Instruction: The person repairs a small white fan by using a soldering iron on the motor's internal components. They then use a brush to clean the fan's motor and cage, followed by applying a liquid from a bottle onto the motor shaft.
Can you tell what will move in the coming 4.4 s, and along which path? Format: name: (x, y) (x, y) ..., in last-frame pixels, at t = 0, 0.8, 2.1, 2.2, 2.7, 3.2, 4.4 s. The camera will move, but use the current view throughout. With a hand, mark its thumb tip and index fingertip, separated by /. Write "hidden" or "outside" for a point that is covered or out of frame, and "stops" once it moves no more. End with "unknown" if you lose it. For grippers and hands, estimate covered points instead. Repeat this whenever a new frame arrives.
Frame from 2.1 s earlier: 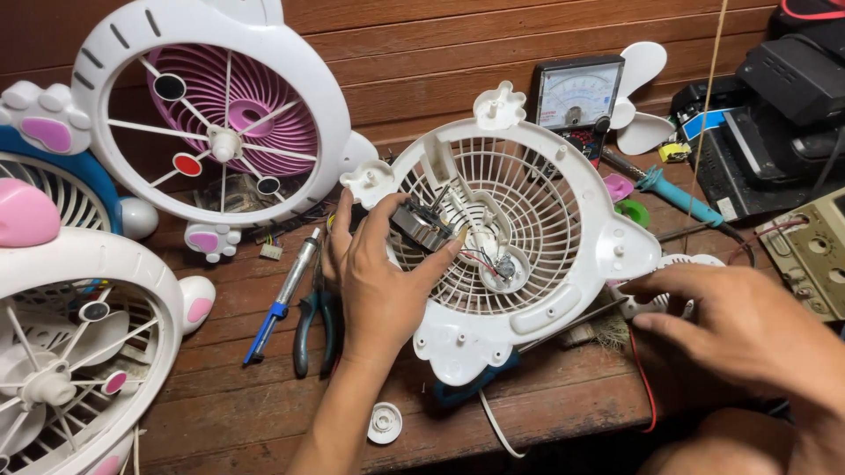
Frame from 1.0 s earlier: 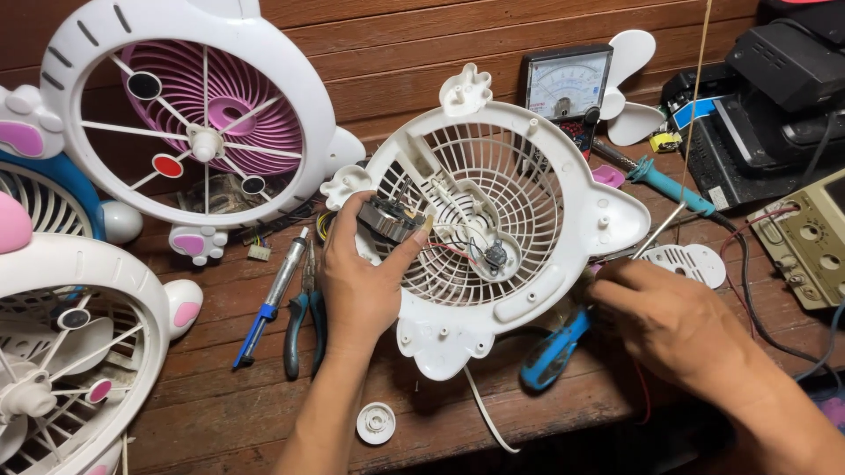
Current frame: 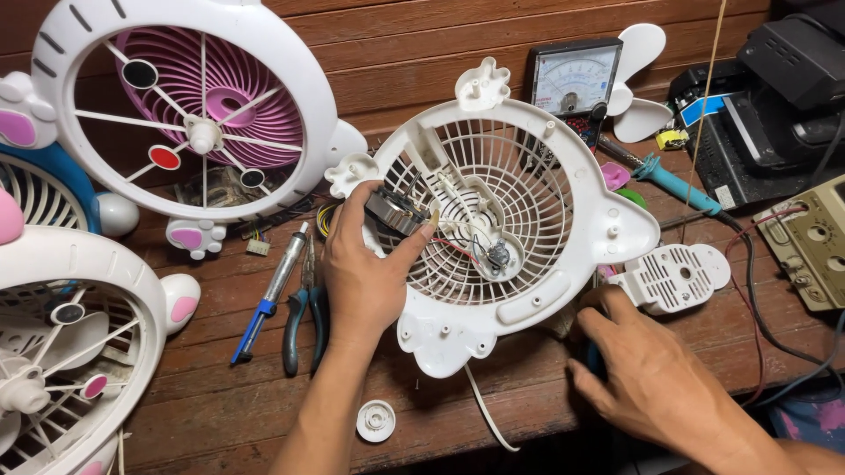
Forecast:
white fan rear cage housing: (483, 215) (480, 217) (479, 213) (477, 214) (487, 222) (496, 228) (505, 211)
small metal fan motor: (396, 211) (392, 211) (390, 209) (390, 209) (411, 213) (445, 223) (435, 224)
wooden paintbrush with red tip: (561, 321) (561, 321) (620, 356) (689, 316) (715, 280) (714, 280) (681, 259)
blue-handled screwdriver: (594, 354) (652, 221) (667, 212) stops
white slotted motor cover: (673, 278) (668, 281) (653, 279) stops
left hand: (427, 227)/(380, 187) (424, 229)/(379, 188) (419, 225)/(373, 187) (419, 224)/(375, 187) (440, 230)/(394, 184) (454, 250)/(418, 177) (467, 244)/(414, 187)
right hand: (571, 371)/(586, 335) (676, 253)/(667, 235) (629, 362)/(589, 324) (692, 339)/(665, 297) (755, 271)/(755, 256) (732, 275)/(746, 261) (697, 265)/(700, 242)

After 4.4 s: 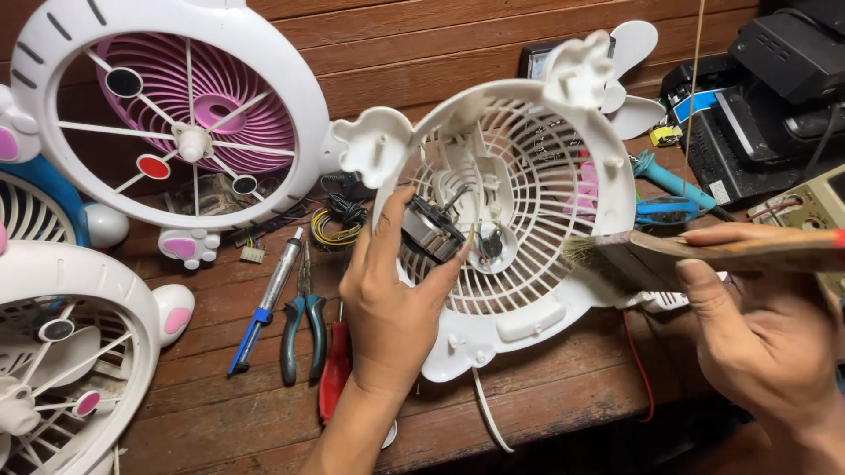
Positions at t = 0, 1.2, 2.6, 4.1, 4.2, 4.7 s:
white fan rear cage housing: (502, 214) (473, 133) (483, 174) (494, 210) (500, 214) (510, 231)
small metal fan motor: (432, 228) (397, 213) (393, 207) (406, 206) (411, 206) (424, 216)
wooden paintbrush with red tip: (680, 257) (649, 249) (740, 208) (653, 196) (628, 201) (600, 179)
left hand: (464, 248)/(409, 192) (437, 219)/(354, 186) (431, 214)/(354, 169) (440, 225)/(382, 167) (443, 228)/(387, 167) (458, 235)/(410, 178)
right hand: (696, 263)/(698, 240) (585, 258)/(614, 240) (777, 245)/(804, 233) (629, 203)/(674, 189) (606, 211)/(658, 189) (554, 206)/(584, 179)

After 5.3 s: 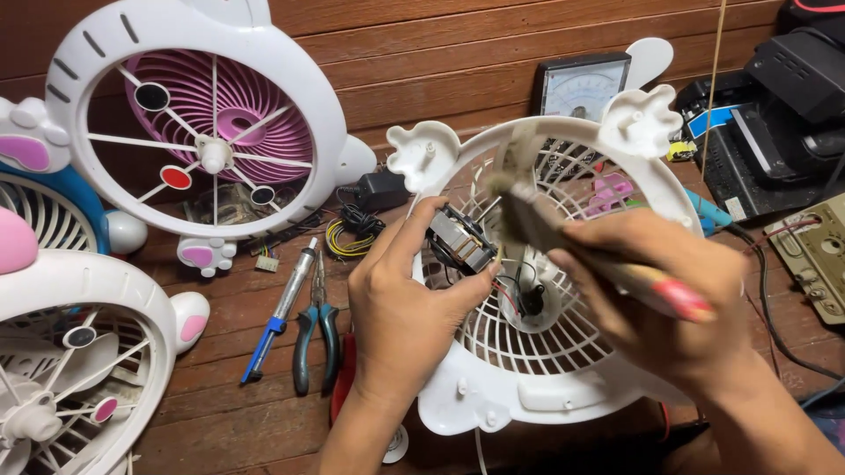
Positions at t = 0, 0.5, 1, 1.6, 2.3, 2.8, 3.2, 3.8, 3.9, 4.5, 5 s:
white fan rear cage housing: (544, 267) (537, 266) (544, 264) (528, 256) (530, 257) (474, 211) (451, 189) (451, 204) (448, 213) (440, 238) (440, 261)
small metal fan motor: (461, 241) (477, 246) (484, 250) (479, 250) (481, 246) (381, 211) (341, 197) (344, 206) (348, 208) (363, 220) (373, 229)
wooden paintbrush with red tip: (574, 244) (564, 259) (621, 267) (509, 261) (544, 250) (761, 209) (536, 368) (537, 367) (537, 367) (537, 367) hidden
blue-handled screwdriver: (708, 227) (708, 227) (708, 227) (708, 227) (708, 227) (708, 227) (708, 227) (646, 228) (655, 226) (655, 224) (630, 226)
left hand: (488, 264)/(443, 197) (491, 274)/(454, 200) (482, 281)/(460, 200) (473, 278)/(457, 202) (472, 277)/(459, 200) (418, 232)/(358, 166) (393, 206)/(319, 161) (391, 217)/(322, 164) (390, 222)/(323, 165) (395, 237)/(342, 177) (399, 251)/(352, 183)
right hand: (571, 245)/(588, 226) (579, 268)/(584, 244) (638, 286)/(617, 261) (545, 276)/(515, 255) (553, 281)/(519, 252) (806, 190)/(814, 172) (558, 269)/(588, 210) (653, 232)/(659, 222) (661, 234)/(671, 216) (666, 221)/(677, 203) (621, 220)/(635, 198)

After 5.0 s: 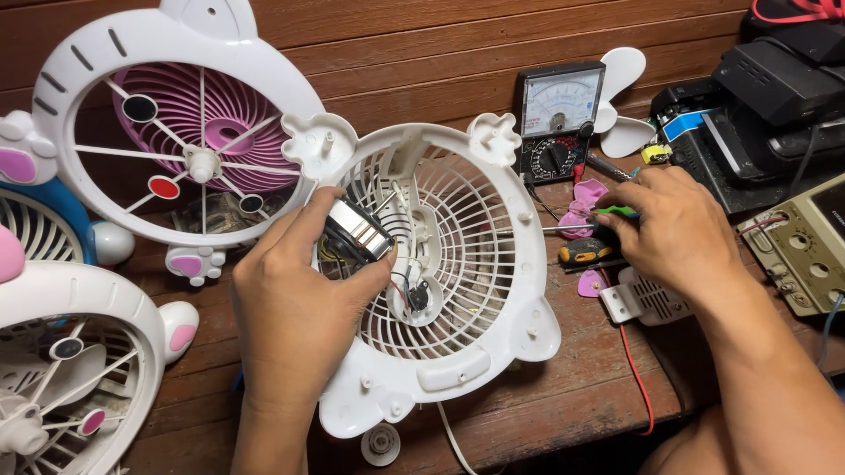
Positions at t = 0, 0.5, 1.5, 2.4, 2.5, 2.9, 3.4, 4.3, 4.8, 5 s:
white fan rear cage housing: (422, 261) (433, 267) (467, 273) (464, 270) (462, 270) (434, 291) stops
small metal fan motor: (357, 231) (368, 236) (390, 241) (397, 264) (394, 266) (372, 284) (369, 295) stops
blue-handled screwdriver: (605, 224) (608, 225) (623, 229) stops
thin bamboo stick: hidden hidden (573, 71) (509, 131) (510, 131) (488, 168) (449, 190) (391, 236) (375, 228) (446, 323)
left hand: (383, 252)/(336, 187) (394, 262)/(351, 189) (424, 262)/(373, 204) (423, 286)/(379, 230) (424, 288)/(380, 229) (409, 294)/(372, 232) (408, 263)/(366, 200) (432, 226)/(442, 213) (412, 220)/(417, 212) (493, 274)/(496, 246)
right hand: (599, 220)/(612, 199) (559, 216)/(556, 195) (679, 151)/(657, 133) (644, 164)/(633, 168) (642, 166)/(633, 170) (608, 175)/(608, 173) (595, 190)/(588, 189) (536, 203)/(539, 204) (547, 199)/(546, 200) (566, 175)/(566, 185)

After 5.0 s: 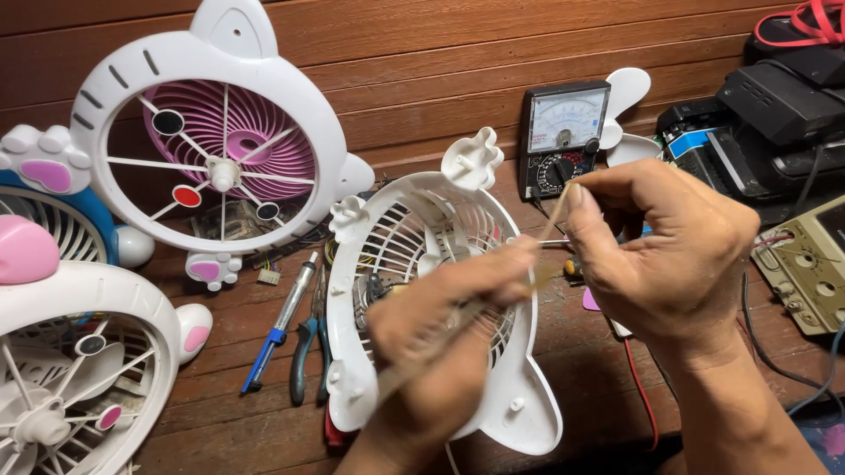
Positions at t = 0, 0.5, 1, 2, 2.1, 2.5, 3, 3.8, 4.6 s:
white fan rear cage housing: (442, 297) (442, 297) (442, 297) (449, 301) (460, 303) (488, 298) (517, 301) stops
small metal fan motor: (379, 293) (379, 293) (379, 295) (379, 296) (384, 299) (407, 297) (441, 275) stops
thin bamboo stick: (456, 323) (374, 223) (355, 185) (592, 293) (610, 288) (627, 227) (591, 181) (580, 173) (547, 208)
left hand: (500, 281)/(503, 255) (371, 210)/(388, 216) (397, 227)/(412, 233) (395, 297)/(353, 241) (412, 303)/(377, 240) (433, 315)/(410, 255) (453, 301)/(438, 262) (457, 303)/(443, 259) (455, 306)/(446, 256)
right hand: (571, 189)/(571, 198) (598, 225)/(606, 227) (595, 210)/(583, 189) (533, 281)/(502, 267) (552, 272)/(520, 263) (590, 224)/(582, 216) (550, 192)/(550, 192) (528, 182)/(542, 183) (525, 195)/(527, 195)

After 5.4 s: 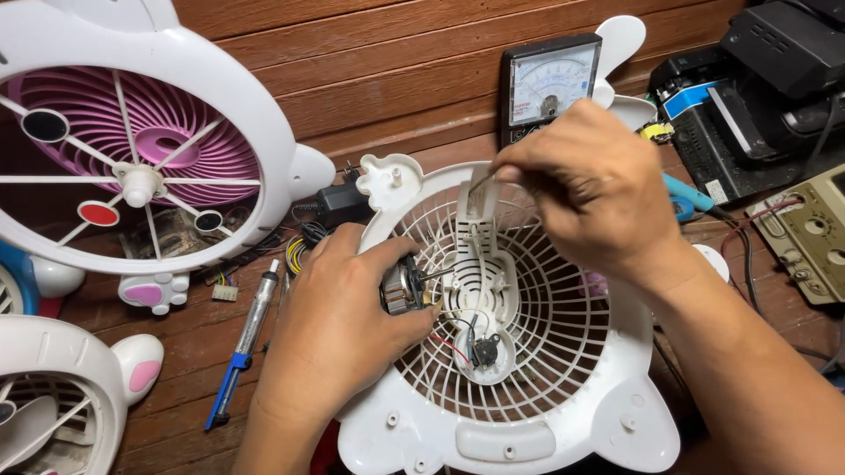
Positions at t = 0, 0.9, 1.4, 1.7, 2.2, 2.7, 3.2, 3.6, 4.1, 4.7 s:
small metal fan motor: (403, 285) (406, 288) (407, 288) (411, 291) (421, 294) (420, 292) (422, 291) (415, 290) (407, 290) (406, 289)
thin bamboo stick: (508, 169) (526, 186) (536, 170) (544, 177) (500, 212) (534, 195) (520, 199) (512, 190) (535, 175) (516, 200)
left hand: (432, 310)/(417, 248) (433, 313)/(418, 244) (434, 312)/(418, 247) (439, 314)/(420, 249) (445, 315)/(414, 270) (436, 316)/(409, 276) (439, 316)/(411, 277) (443, 313)/(416, 264) (440, 311)/(422, 246) (437, 311)/(421, 244)
right hand: (498, 177)/(497, 182) (494, 182)/(500, 180) (498, 168)/(508, 164) (500, 166)/(510, 168) (489, 188)/(490, 191) (501, 178)/(499, 178) (492, 172)/(498, 178) (502, 171)/(506, 178) (497, 176)/(507, 175) (500, 189)/(497, 178)

